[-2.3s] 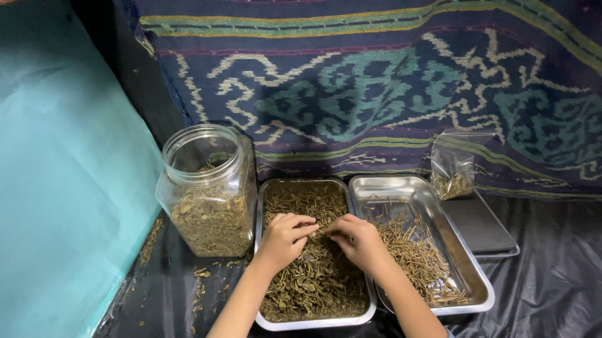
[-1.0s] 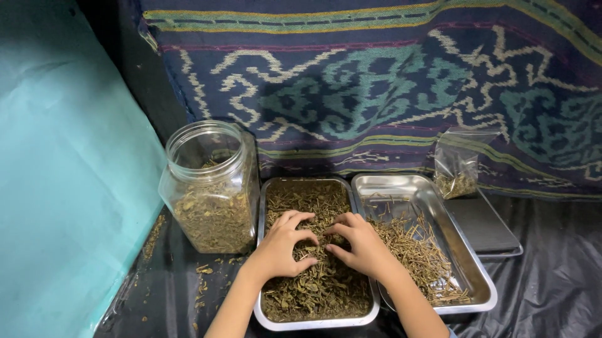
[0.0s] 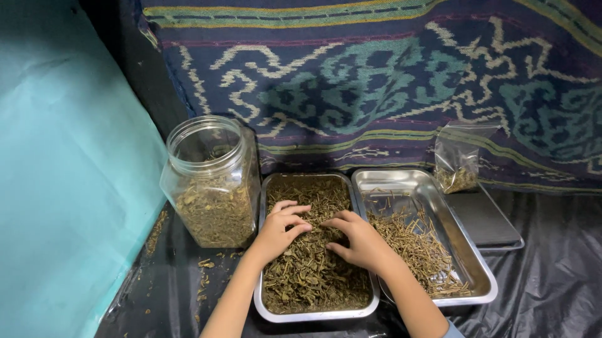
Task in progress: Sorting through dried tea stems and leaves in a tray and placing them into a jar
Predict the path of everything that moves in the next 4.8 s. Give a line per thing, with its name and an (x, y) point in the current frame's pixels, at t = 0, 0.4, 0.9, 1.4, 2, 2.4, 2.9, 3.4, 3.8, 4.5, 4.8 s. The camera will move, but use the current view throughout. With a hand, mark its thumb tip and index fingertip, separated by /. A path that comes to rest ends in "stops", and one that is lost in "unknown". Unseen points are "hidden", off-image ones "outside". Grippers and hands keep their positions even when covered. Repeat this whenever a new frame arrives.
small dried tea leaf: hidden hidden hidden hidden hidden hidden hidden hidden (308, 223) (200, 146) hidden
left hand: (309, 227)/(308, 229) (309, 229)/(304, 233) (307, 222)/(304, 232) (303, 238)/(309, 233) (299, 233)/(307, 232) (299, 240)/(303, 239) (312, 240)/(312, 235) (309, 240)/(308, 237) (306, 224)/(307, 221) (194, 152)/(193, 150) (262, 182)/(265, 180)
right hand: (330, 247)/(325, 229) (335, 236)/(328, 228) (329, 236)/(325, 229) (327, 242)/(327, 235) (326, 242)/(325, 238) (325, 250)/(318, 231) (326, 247)/(323, 226) (323, 248)/(321, 228) (326, 248)/(325, 238) (328, 242)/(329, 238) (327, 242)/(333, 241)

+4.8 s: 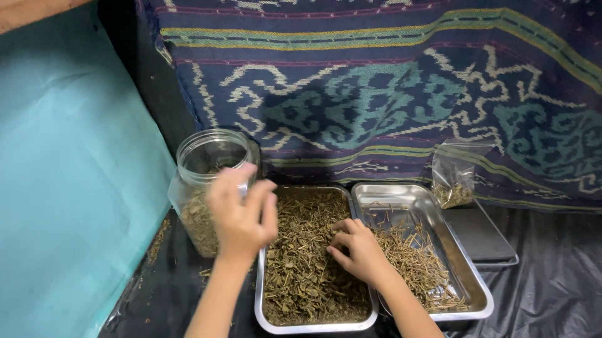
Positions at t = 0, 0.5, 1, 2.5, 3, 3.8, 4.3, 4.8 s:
left hand: (270, 190)/(273, 188) (308, 242)/(305, 236) (310, 235)/(309, 235) (319, 251)/(320, 247) (321, 251)/(318, 248) (318, 238)/(319, 231) (322, 245)/(323, 237) (327, 261)/(325, 248)
right hand: (330, 251)/(335, 250) (331, 252)/(336, 250) (332, 251)/(330, 239) (328, 252)/(325, 244) (328, 250)/(327, 244) (360, 229)/(361, 218) (329, 246)/(327, 242) (374, 235)/(386, 223)

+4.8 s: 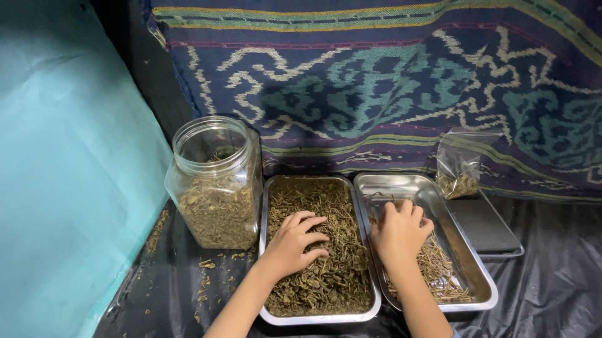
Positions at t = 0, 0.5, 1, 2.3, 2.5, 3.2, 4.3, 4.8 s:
left hand: (328, 253)/(326, 240) (321, 249)/(319, 246) (317, 240)/(318, 238) (318, 237)/(322, 230) (324, 251)/(322, 238) (319, 235)/(320, 234) (322, 245)/(325, 241) (319, 239)/(320, 234)
right hand: (376, 227)/(388, 216) (344, 252)/(337, 242) (334, 258)/(334, 253) (344, 223)/(346, 228) (342, 228)/(348, 242) (338, 230)/(345, 242) (329, 245)/(325, 236) (333, 241)/(337, 239)

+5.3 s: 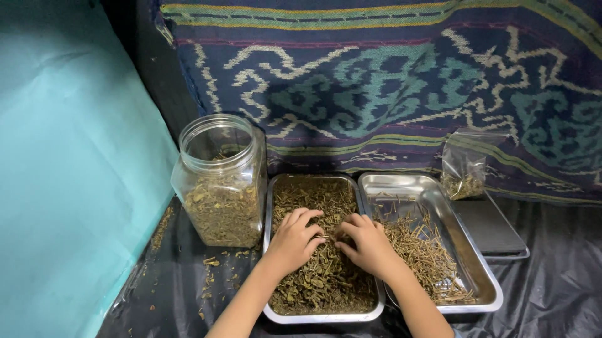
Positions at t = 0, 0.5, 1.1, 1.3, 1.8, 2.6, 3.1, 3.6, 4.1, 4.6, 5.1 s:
left hand: (322, 238)/(320, 236) (324, 240)/(323, 238) (323, 237)/(322, 237) (318, 238)/(323, 237) (322, 241)/(318, 241) (324, 238)/(321, 238) (321, 251)/(319, 246) (325, 238)/(321, 239) (324, 239)/(323, 238) (324, 237)/(324, 236) (323, 242)/(323, 239)
right hand: (339, 246)/(342, 240) (340, 241)/(341, 238) (337, 242)/(341, 240) (337, 234)/(349, 242) (334, 248)/(336, 245) (342, 236)/(348, 235) (381, 220)/(387, 222) (346, 231)/(351, 231) (340, 243)/(339, 238) (346, 232)/(351, 233) (369, 227)/(374, 220)

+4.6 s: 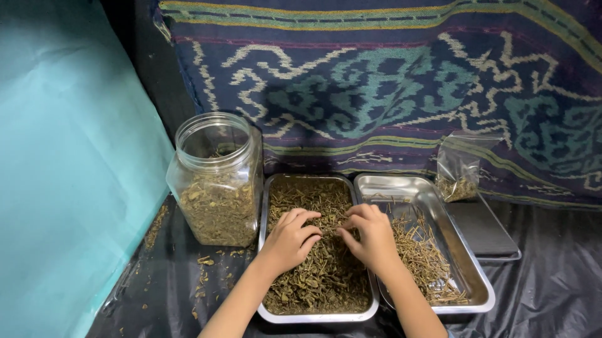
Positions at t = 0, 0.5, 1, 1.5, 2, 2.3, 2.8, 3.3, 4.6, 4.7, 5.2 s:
thin dried tea stem: hidden hidden hidden hidden hidden hidden hidden hidden (327, 237) (326, 237) (355, 225)
left hand: (319, 235)/(319, 234) (318, 241)/(319, 237) (322, 235)/(319, 236) (320, 231)/(319, 232) (319, 232)/(318, 224) (318, 233)/(317, 228) (320, 234)/(318, 230) (327, 248)/(317, 239) (325, 241)/(322, 239) (325, 241)/(320, 239) (332, 258)/(315, 251)
right hand: (341, 230)/(346, 231) (364, 225)/(368, 219) (339, 240)/(342, 237) (360, 220)/(370, 227) (359, 242)/(365, 242) (359, 249)/(361, 245) (347, 230)/(346, 231) (371, 217)/(379, 225) (331, 243)/(331, 237) (332, 243)/(331, 237) (354, 229)/(360, 229)

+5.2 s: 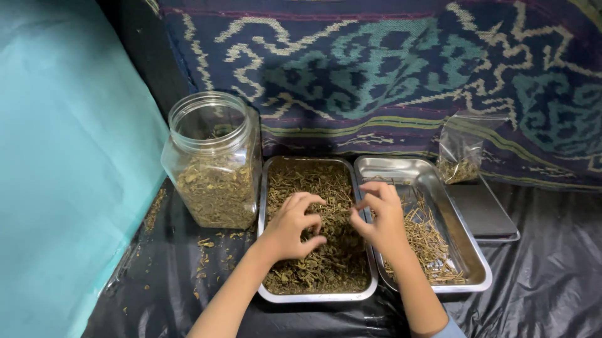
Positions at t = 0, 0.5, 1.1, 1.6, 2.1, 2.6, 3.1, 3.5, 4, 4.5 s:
thin dried tea stem: (354, 207) (380, 192) hidden hidden hidden hidden hidden hidden hidden hidden
olive dried tea leaf sprig: hidden hidden hidden (325, 224) (325, 219) (319, 211) (326, 215) stops
left hand: (330, 241)/(313, 234) (325, 253)/(318, 247) (325, 257)/(320, 250) (323, 226)/(318, 226) (319, 220)/(315, 219) (314, 210)/(312, 211) (321, 213)/(320, 213) stops
right hand: (352, 212)/(358, 212) (384, 195)/(391, 198) (373, 209)/(378, 203) (346, 216)/(351, 210) (334, 220)/(334, 217) (363, 196)/(367, 199) (331, 226)/(331, 215) (330, 227)/(335, 226) (332, 217)/(331, 217) (350, 202)/(352, 207)

